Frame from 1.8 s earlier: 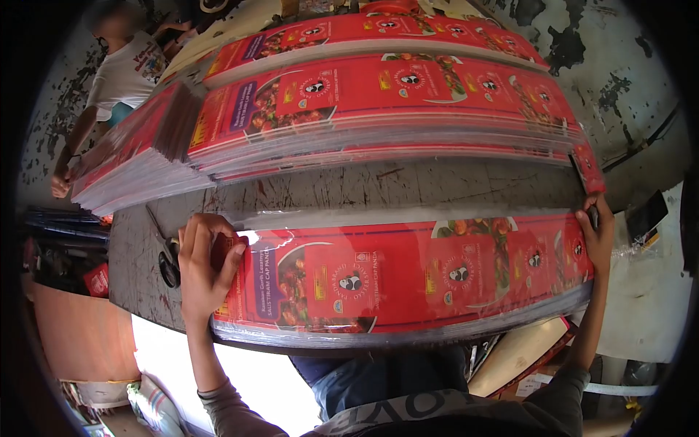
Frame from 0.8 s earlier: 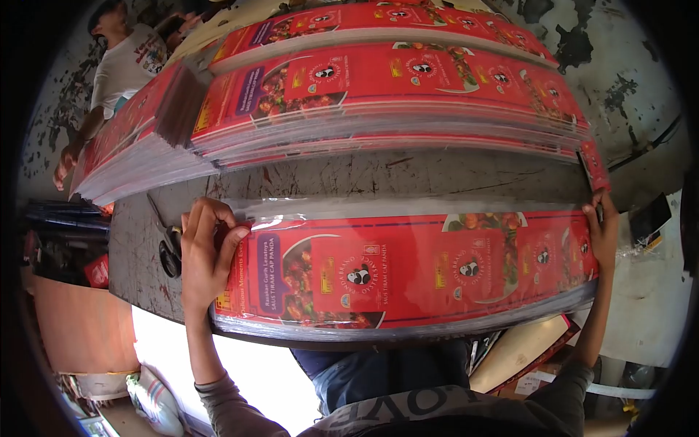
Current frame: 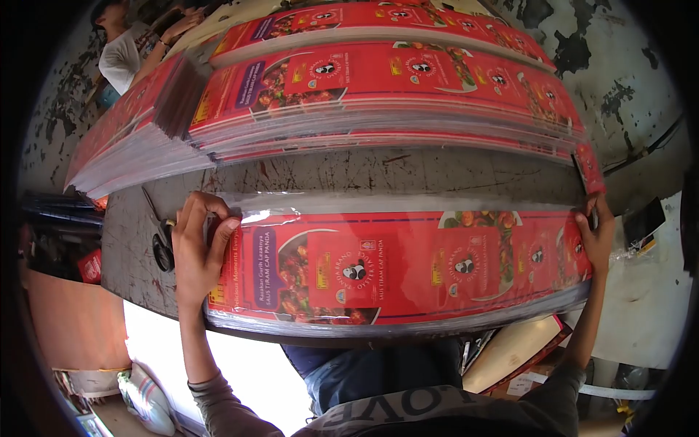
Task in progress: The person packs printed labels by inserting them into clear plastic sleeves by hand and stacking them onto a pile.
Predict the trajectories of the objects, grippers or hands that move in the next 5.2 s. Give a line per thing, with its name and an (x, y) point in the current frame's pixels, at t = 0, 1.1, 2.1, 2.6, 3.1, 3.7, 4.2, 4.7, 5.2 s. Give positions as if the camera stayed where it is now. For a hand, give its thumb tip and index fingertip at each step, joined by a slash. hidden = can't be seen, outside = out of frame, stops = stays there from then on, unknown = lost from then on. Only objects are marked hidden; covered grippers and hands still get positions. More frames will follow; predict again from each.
red printed label in clear sleeve: (415, 267) (419, 265) (417, 272) (440, 315) (426, 359) (420, 279) (411, 273) (419, 271) (448, 225)
left hand: (234, 219)/(220, 218) (234, 215)/(220, 216) (237, 217)/(217, 216) (178, 262)/(161, 229) (127, 326)/(186, 274) (225, 363)/(240, 312) (265, 376)/(228, 288) (325, 339)/(278, 282) (336, 339)/(287, 269)
right hand: (577, 212)/(590, 212) (576, 209)/(593, 212) (584, 208)/(591, 210) (627, 240)/(630, 242) (631, 289)/(631, 273) (604, 222)/(607, 210) (488, 303)/(528, 250) (483, 291)/(474, 257) (533, 257)/(523, 214)

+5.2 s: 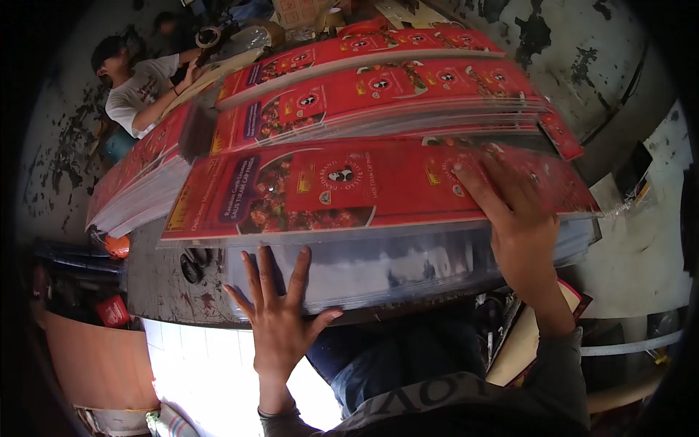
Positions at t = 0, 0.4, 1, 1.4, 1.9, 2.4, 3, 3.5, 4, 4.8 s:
red printed label in clear sleeve: (399, 180) (384, 91) (383, 92) (376, 85) (352, 87) stops
red printed label: (333, 49) (333, 49) (333, 49) (333, 49) (333, 49) (333, 49) (330, 34) (378, 131) (388, 138) (391, 143)
left hand: (346, 313)/(298, 258) (344, 313)/(304, 256) (317, 177)/(308, 120) (282, 141)/(304, 106) (280, 147)/(278, 114) (282, 153)/(276, 112) (283, 154)/(266, 114) (215, 170)/(226, 143) (168, 169)/(225, 143) (181, 171)/(235, 144)
right hand: (493, 203)/(464, 166) (438, 114)/(417, 85) (408, 123)/(387, 93) (477, 107)/(456, 84) (443, 88)/(430, 69) (398, 57)/(388, 41) (424, 29)/(415, 18) (488, 161)/(477, 127) (479, 119)/(482, 98) (491, 119)/(492, 97)

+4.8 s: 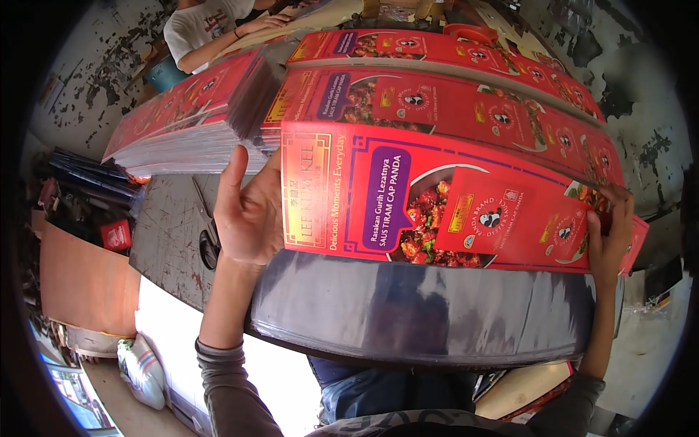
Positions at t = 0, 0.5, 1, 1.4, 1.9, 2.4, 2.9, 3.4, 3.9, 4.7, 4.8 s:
red printed label: (519, 221) (520, 234) (509, 228) (488, 224) (498, 231) (500, 225) (510, 224) (331, 112) (201, 102) (483, 228) (484, 229)
clear plastic sleeve: (442, 308) (442, 308) (442, 308) (442, 308) (442, 308) (442, 308) (442, 308) (462, 303) (470, 307) (430, 303) (428, 302)
left hand: (227, 153)/(313, 133) (283, 168)/(320, 159) (285, 153)/(290, 137) (264, 143)/(267, 133) (282, 149)/(281, 130) (316, 270)/(306, 265) (318, 268)/(312, 234) (309, 281)/(305, 286) (297, 272)/(291, 268) (268, 235)/(267, 215) (267, 234)/(264, 205)
right hand: (592, 209)/(603, 188) (583, 217)/(603, 195) (595, 218)/(599, 201) (610, 209)/(602, 200) (569, 233)/(595, 205) (565, 224)/(589, 202) (582, 217)/(607, 202) (543, 95)/(578, 100) (319, 71)/(380, 80) (567, 225)/(585, 214) (565, 227)/(583, 215)

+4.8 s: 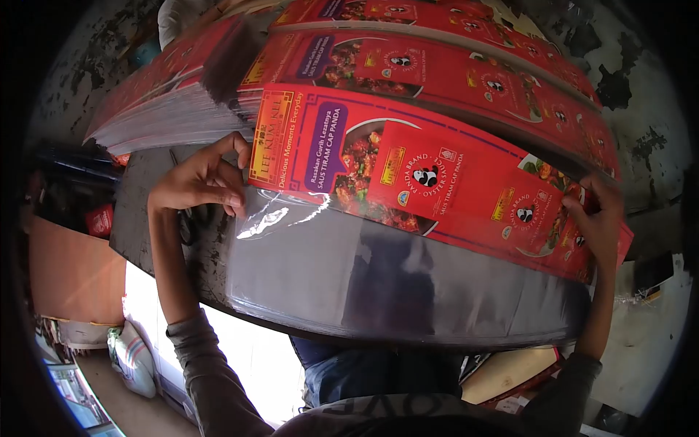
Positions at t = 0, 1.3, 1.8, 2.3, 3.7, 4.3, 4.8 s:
red printed label: (475, 196) (482, 205) (485, 207) (486, 208) (491, 205) (488, 210) (485, 209)
left hand: (240, 200)/(237, 170) (242, 201)/(234, 176) (241, 200)/(235, 178) (242, 201)/(239, 178) (243, 199)/(251, 168) (243, 197)/(249, 169) (244, 201)/(263, 170)
right hand: (560, 203)/(579, 192) (572, 212)/(594, 200) (576, 214)/(596, 199) (578, 214)/(597, 201) (585, 215)/(601, 205) (584, 220)/(602, 203) (587, 214)/(604, 207)

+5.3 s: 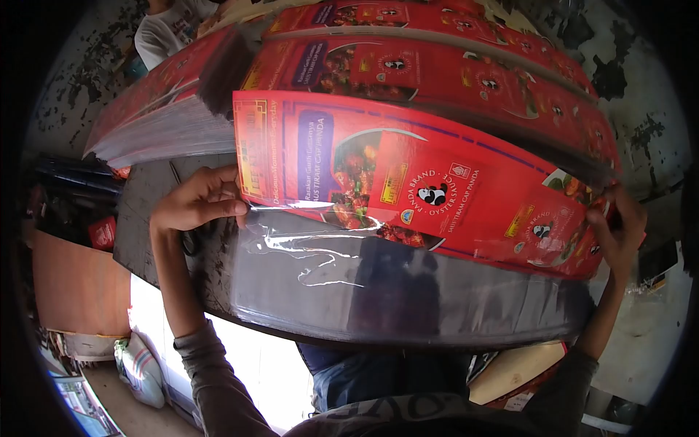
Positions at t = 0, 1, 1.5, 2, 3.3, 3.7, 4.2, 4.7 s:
left hand: (245, 211)/(261, 184) (246, 209)/(260, 190) (247, 207)/(260, 193) (246, 206)/(261, 191) (248, 210)/(249, 214) stops

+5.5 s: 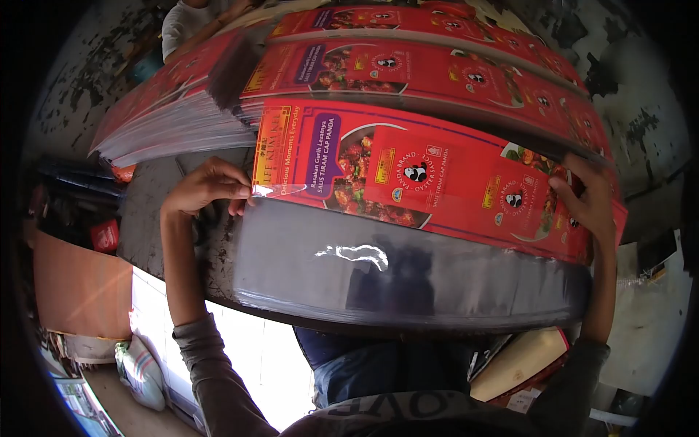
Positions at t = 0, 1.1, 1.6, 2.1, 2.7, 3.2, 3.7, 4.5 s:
red printed label: (464, 186) (453, 213) (451, 213) (450, 216) (451, 223) (451, 237) (452, 254) (451, 258)
clear plastic sleeve: (418, 262) (442, 262) (442, 262) (442, 262) (442, 262) (442, 262) (445, 261) (447, 257)
left hand: (248, 192)/(250, 196) (226, 172)/(227, 167) (317, 182)/(310, 149) (286, 157)/(279, 148) (280, 150)/(273, 144) (278, 149)/(272, 153) (276, 149)/(264, 161) (299, 181)/(284, 164)
right hand: (551, 182)/(568, 177) (604, 187)/(610, 171) (591, 224)/(600, 201) (593, 219)/(605, 202) (595, 214)/(605, 206) (596, 212)/(605, 210) (595, 214)/(605, 217) (596, 221)/(606, 222)

